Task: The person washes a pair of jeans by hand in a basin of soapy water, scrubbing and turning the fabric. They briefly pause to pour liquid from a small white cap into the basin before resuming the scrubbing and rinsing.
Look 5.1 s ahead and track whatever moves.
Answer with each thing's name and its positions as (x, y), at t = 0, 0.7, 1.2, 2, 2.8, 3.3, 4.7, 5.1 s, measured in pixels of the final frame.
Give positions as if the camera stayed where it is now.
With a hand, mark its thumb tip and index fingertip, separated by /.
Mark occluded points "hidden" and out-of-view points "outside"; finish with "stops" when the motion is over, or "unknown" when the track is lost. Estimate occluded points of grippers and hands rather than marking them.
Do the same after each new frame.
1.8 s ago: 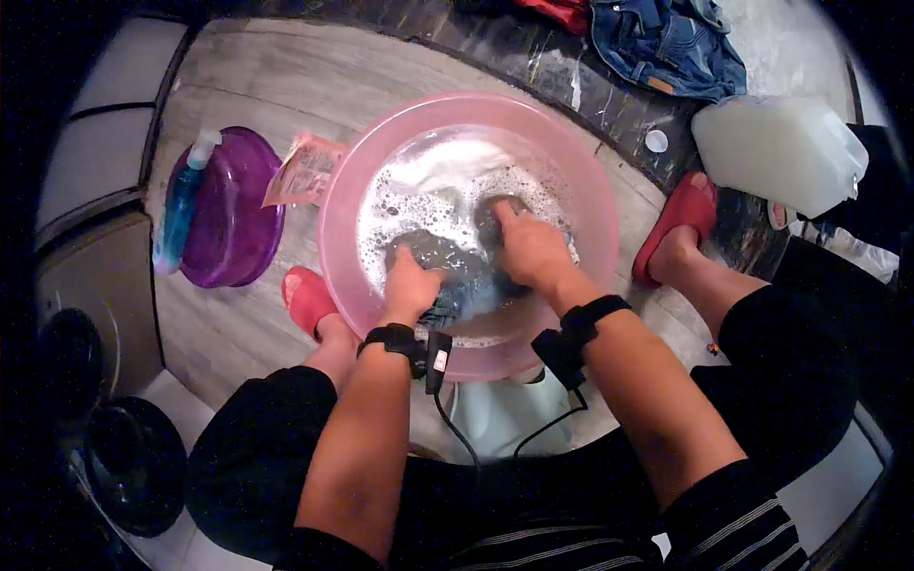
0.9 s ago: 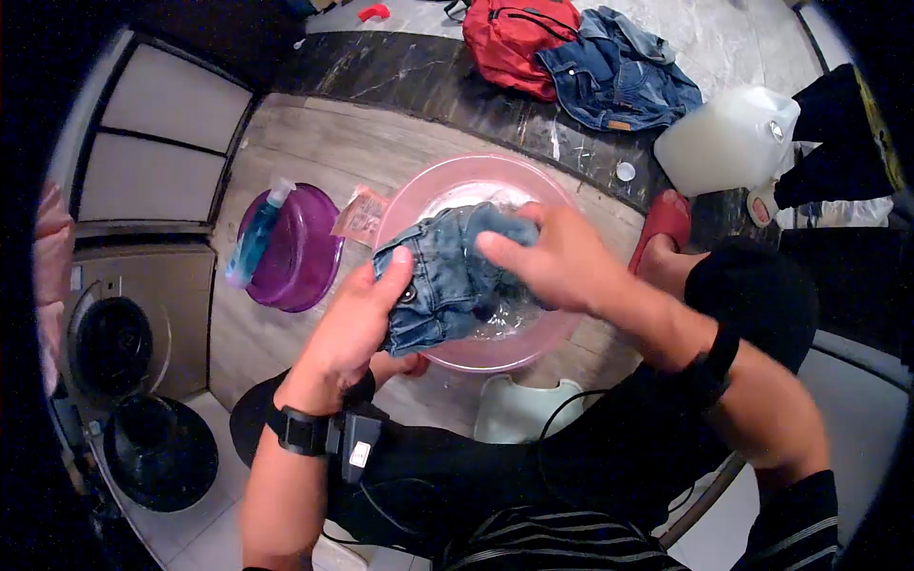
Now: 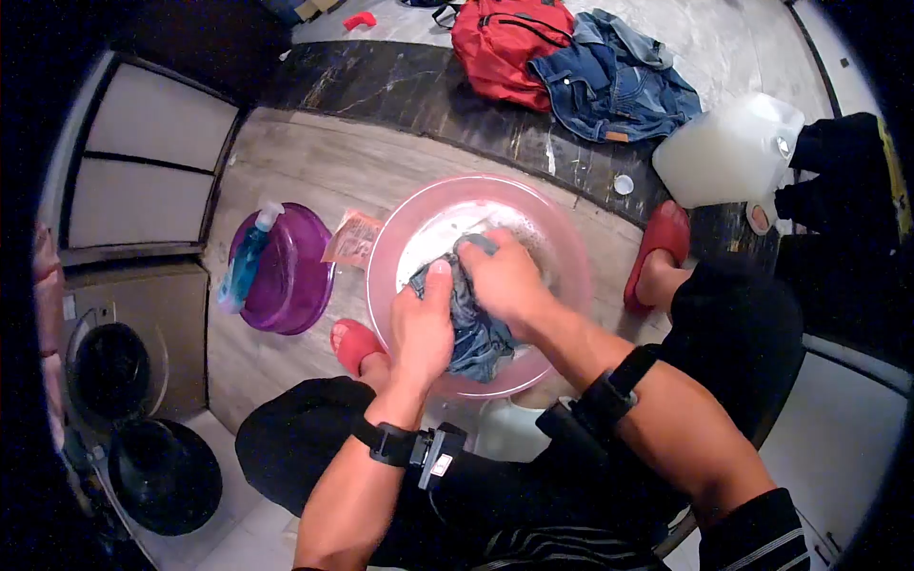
wet light blue jeans: (473, 314) (478, 327) (472, 335) (451, 368) (420, 334) (426, 347) (434, 334) (448, 326)
left hand: (439, 258)/(444, 265) (434, 277)/(461, 279) (415, 278)/(453, 276) (422, 294)/(454, 291) (411, 274)/(443, 274) (411, 275)/(453, 268) (355, 294)/(418, 274) (371, 294)/(416, 277)
right hand: (462, 245)/(480, 232) (457, 247)/(446, 255) (452, 246)/(447, 258) (433, 306)/(438, 294) (437, 292)/(441, 273) (434, 293)/(442, 262) (468, 326)/(455, 309) (476, 302)/(462, 290)

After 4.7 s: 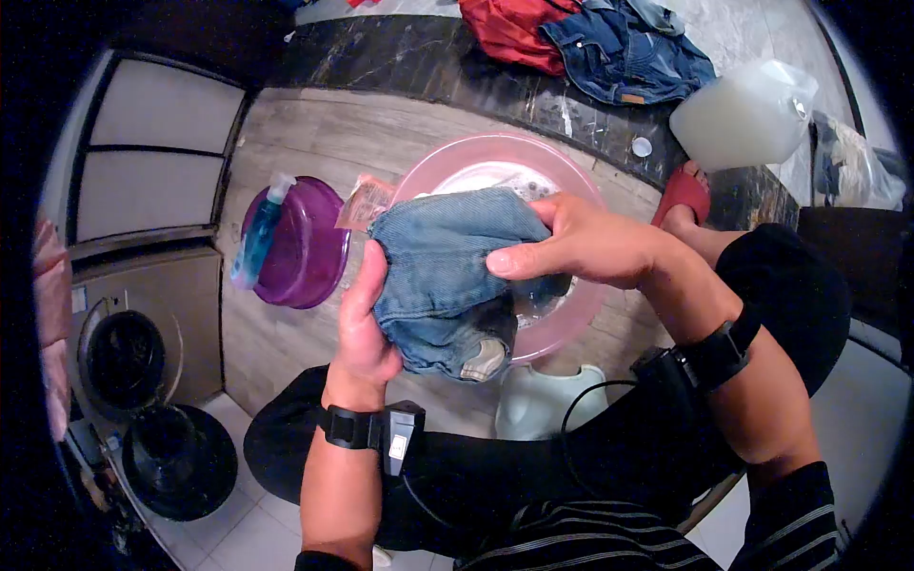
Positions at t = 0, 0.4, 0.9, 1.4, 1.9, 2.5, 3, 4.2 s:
wet light blue jeans: (454, 278) (468, 271) (469, 261) (461, 273) (475, 278) (480, 246) (463, 252) (506, 211)
left hand: (368, 237)/(436, 218) (386, 238)/(434, 224) (392, 225)/(426, 217) (434, 226)/(440, 223) (434, 235)/(443, 235) (443, 230)/(439, 210) (404, 230)/(397, 184) (385, 204)/(412, 177)
right hand: (491, 263)/(476, 253) (499, 238)/(483, 233) (490, 214)/(487, 210) (462, 221)/(477, 237) (464, 226)/(481, 232) (503, 205)/(516, 196) (487, 270)/(487, 221) (560, 113)/(528, 134)

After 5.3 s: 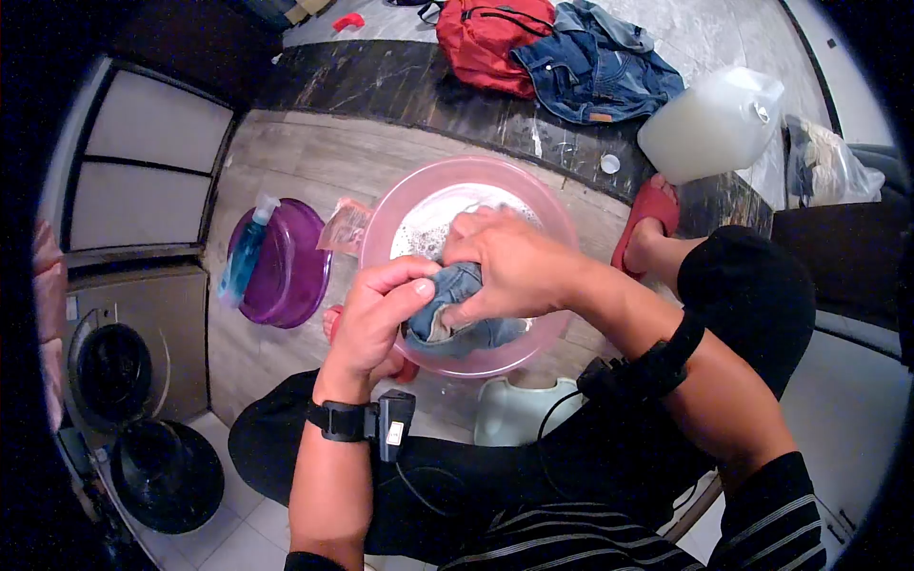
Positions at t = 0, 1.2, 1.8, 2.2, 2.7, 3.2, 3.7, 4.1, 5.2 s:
wet light blue jeans: (457, 304) (427, 274) (472, 291) (427, 253) (471, 255) (462, 270) (471, 284) (475, 276) (477, 269)
left hand: (425, 284)/(438, 269) (372, 238)/(413, 224) (422, 240)/(458, 240) (400, 238)/(442, 228) (415, 244)/(433, 241) (405, 258)/(418, 256) (437, 282)/(425, 274) (473, 307)/(446, 270) (461, 309)/(437, 282)
right hand: (464, 317)/(451, 268) (457, 248)/(461, 212) (448, 208)/(459, 211) (417, 264)/(436, 207) (508, 141)/(482, 175) (490, 163)/(471, 192) (503, 234)/(516, 218) (501, 271)/(516, 241) (495, 235)/(499, 240)

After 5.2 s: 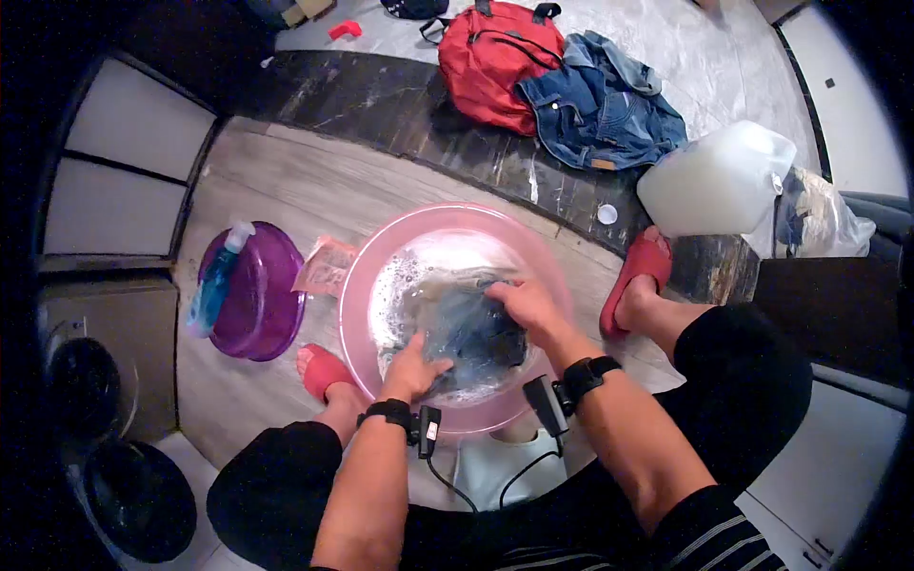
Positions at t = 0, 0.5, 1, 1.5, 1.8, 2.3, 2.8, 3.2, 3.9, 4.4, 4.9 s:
wet light blue jeans: (466, 325) (467, 335) (458, 350) (420, 352) (438, 368) (440, 340) (429, 347) (433, 361) (469, 335) (469, 335) (465, 343)
left hand: (446, 365)/(421, 333) (409, 390)/(410, 362) (417, 407)/(408, 347) (369, 295)/(427, 297) (395, 306)/(429, 312) (394, 301)/(435, 302) (398, 311)/(439, 311) (387, 309)/(432, 302) (388, 325)/(423, 323) (379, 319)/(412, 319) (356, 313)/(393, 319)
right hand: (489, 293)/(490, 296) (511, 270)/(514, 277) (509, 305)/(520, 290) (396, 407)/(420, 380) (419, 295)/(433, 293) (414, 313)/(434, 294) (411, 354)/(435, 330) (423, 352)/(436, 320) (518, 248)/(508, 248) (528, 249)/(519, 252) (520, 260)/(491, 264)

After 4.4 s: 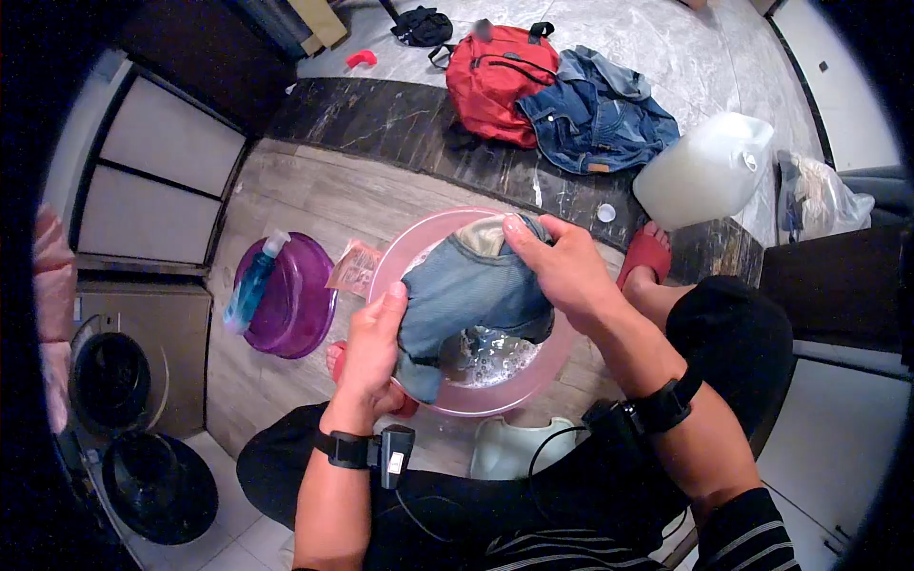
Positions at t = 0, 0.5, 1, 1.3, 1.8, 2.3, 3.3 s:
wet light blue jeans: (468, 297) (464, 301) (471, 299) (475, 298) (467, 310) (426, 319) (452, 334)
left hand: (399, 283)/(425, 290) (381, 279)/(411, 292) (404, 289)/(421, 295) (444, 322)/(419, 279) (414, 313)/(435, 299) (338, 283)/(399, 267) (418, 279)/(441, 283)
right hand: (507, 224)/(507, 233) (497, 228)/(481, 238) (502, 223)/(482, 230) (509, 217)/(489, 229) (499, 229)/(495, 240) (458, 308)/(461, 255) (431, 291)/(453, 287)

